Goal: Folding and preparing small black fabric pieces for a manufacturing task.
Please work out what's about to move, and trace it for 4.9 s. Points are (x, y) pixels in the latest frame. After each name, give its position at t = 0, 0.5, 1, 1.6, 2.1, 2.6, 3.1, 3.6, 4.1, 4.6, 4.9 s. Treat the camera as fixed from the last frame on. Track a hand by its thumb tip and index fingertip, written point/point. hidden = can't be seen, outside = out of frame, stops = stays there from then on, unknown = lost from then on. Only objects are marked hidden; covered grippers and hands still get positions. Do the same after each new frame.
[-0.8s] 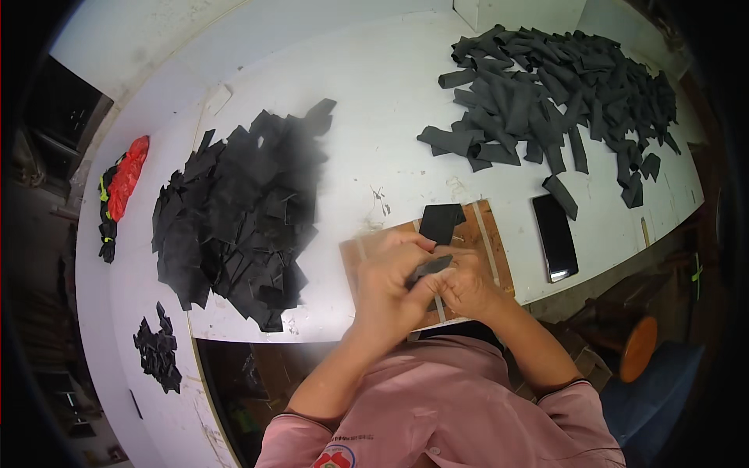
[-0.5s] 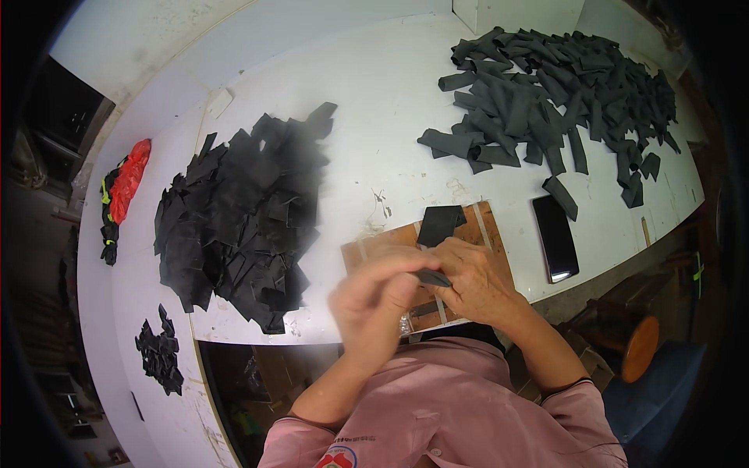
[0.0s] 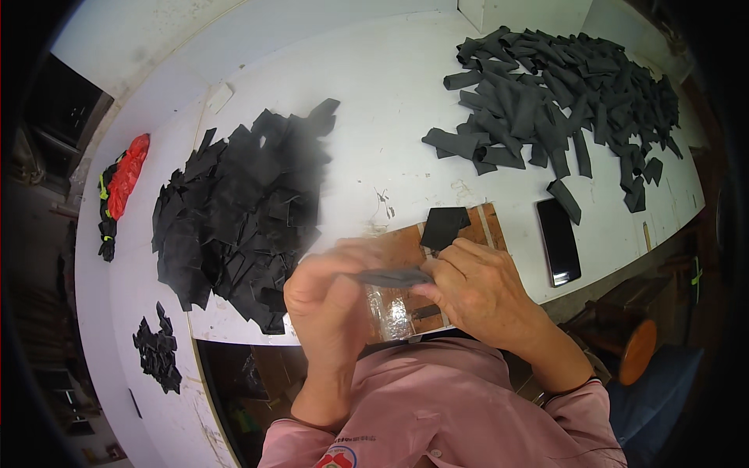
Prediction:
small black fabric sleeve: (392, 277) (408, 281) hidden hidden hidden hidden hidden hidden hidden hidden hidden
small black fabric sleeve: (445, 227) (445, 227) (448, 229) (389, 305) (386, 298) (387, 289) (381, 286) (384, 286) (370, 297) (376, 288) (413, 336)
left hand: (362, 287)/(365, 272) (388, 277)/(387, 264) (438, 217)/(430, 217) (357, 302)/(345, 270) (368, 329)/(366, 322) (359, 331)/(359, 320) (372, 328)/(364, 315) (362, 321)/(359, 319) (369, 311)/(362, 302) (373, 305)/(369, 291) (399, 358)/(408, 323)
right hand: (421, 292)/(441, 283) (420, 295)/(442, 287) (488, 252)/(476, 260) (377, 313)/(371, 303) (383, 300)/(375, 300) (385, 302)/(378, 309) (387, 295)/(372, 306) (393, 317)/(405, 317) (394, 302)/(387, 294) (392, 303)/(395, 310) (412, 319)/(415, 320)

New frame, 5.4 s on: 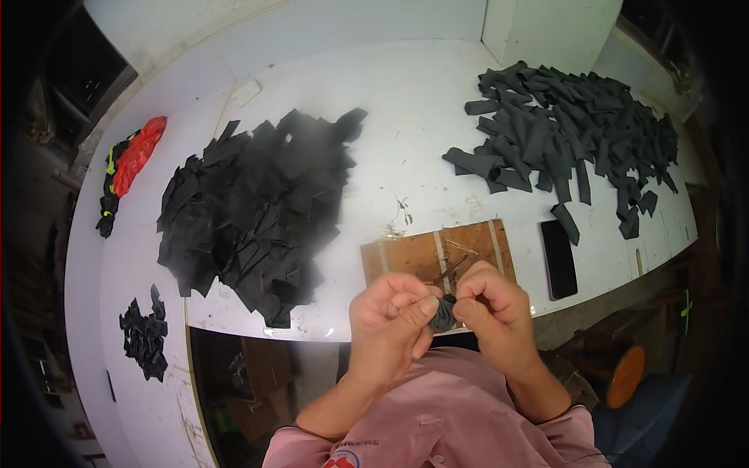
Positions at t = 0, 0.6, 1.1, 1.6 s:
small black fabric sleeve: (442, 312) (439, 277) (444, 273) (458, 269)
left hand: (424, 299)/(420, 287) (422, 268)/(446, 248) (448, 276)/(450, 256) (446, 277)/(447, 256)
right hand: (451, 306)/(460, 308) (452, 255)/(451, 270) (438, 259)/(438, 268) (449, 292)/(460, 261)

